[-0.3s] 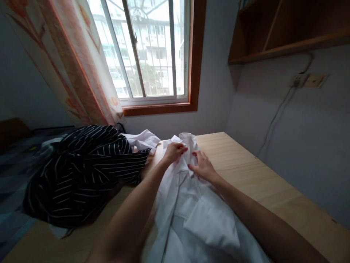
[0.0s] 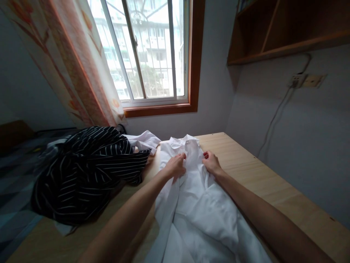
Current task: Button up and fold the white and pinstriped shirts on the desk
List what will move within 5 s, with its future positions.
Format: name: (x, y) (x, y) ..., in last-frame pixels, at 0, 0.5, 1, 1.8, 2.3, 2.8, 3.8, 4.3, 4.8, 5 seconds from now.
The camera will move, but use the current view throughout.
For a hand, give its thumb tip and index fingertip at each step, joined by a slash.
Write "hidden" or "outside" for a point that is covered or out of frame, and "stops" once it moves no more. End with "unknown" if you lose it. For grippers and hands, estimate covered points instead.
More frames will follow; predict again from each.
white button-up shirt: (192, 201) (186, 193) (189, 197) (182, 200) (190, 195) (190, 187) (189, 186) (191, 192) (191, 203) (192, 205)
left hand: (183, 168)/(186, 161) (142, 142)/(145, 145) (194, 187)/(192, 185) (159, 152)/(159, 146) (179, 173)/(174, 162) (182, 155)/(183, 156) (183, 153)/(185, 154) (173, 154)/(174, 151) (183, 173)/(185, 172) (186, 172)/(187, 173)
right hand: (204, 160)/(203, 157) (227, 149)/(230, 146) (202, 164)/(203, 161) (189, 190)/(187, 182) (243, 171)/(240, 173) (187, 152)/(186, 152) (186, 153)/(184, 154) (190, 158)/(187, 158) (187, 172)/(187, 174) (189, 171)/(188, 173)

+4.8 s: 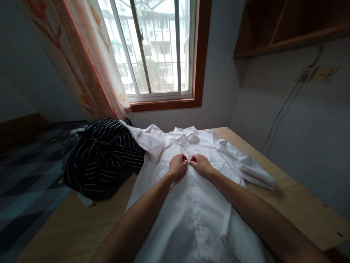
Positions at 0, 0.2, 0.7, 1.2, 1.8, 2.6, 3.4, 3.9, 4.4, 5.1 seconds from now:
white button-up shirt: (193, 188) (194, 190) (194, 190) (195, 190) (193, 189) (193, 182) (192, 184) (192, 185) (193, 184) (194, 180)
left hand: (186, 162)/(188, 161) (189, 161)/(190, 162) (190, 159)/(192, 161) (186, 159)/(185, 160) (192, 170)/(192, 170) unknown
right hand: (190, 162)/(190, 164) (191, 160)/(191, 162) (193, 159)/(191, 160) (195, 157)/(194, 158) (195, 147)/(195, 147) (236, 166)/(247, 174) (193, 165)/(192, 166) (194, 164)/(193, 165) (197, 161)/(197, 164) (198, 196)/(196, 195)

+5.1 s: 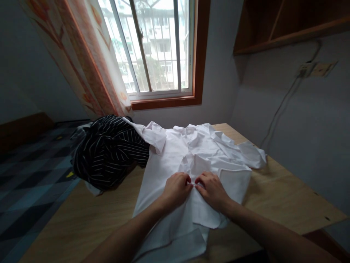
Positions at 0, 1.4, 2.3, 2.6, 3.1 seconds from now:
white button-up shirt: (192, 172) (193, 166) (193, 163) stops
left hand: (190, 185)/(190, 185) (196, 176)/(198, 178) (195, 174)/(197, 179) (196, 175)/(199, 178) (199, 176)/(199, 174)
right hand: (196, 186)/(195, 185) (200, 176)/(199, 178) stops

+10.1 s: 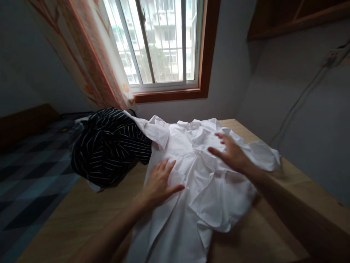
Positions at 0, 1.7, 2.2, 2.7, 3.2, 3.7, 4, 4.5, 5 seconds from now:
white button-up shirt: (194, 179) (194, 164) (151, 152) (125, 145) (110, 143) (116, 146) (113, 147) (111, 141) (113, 144)
black pinstriped shirt: (108, 146) (108, 146) (108, 146) (108, 146) (108, 146) (68, 163) (69, 166) (76, 160) (86, 175)

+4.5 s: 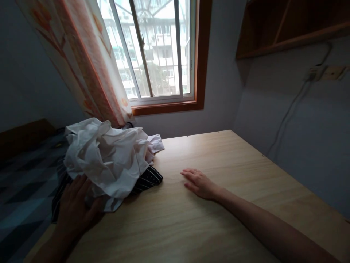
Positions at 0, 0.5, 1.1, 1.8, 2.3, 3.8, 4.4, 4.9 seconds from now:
white button-up shirt: (107, 161) (109, 164) (109, 164) (109, 164) (109, 164) (109, 155) (174, 163) (193, 173)
black pinstriped shirt: (68, 186) (77, 206) stops
left hand: (102, 197)/(91, 178) (180, 215)/(181, 180) unknown

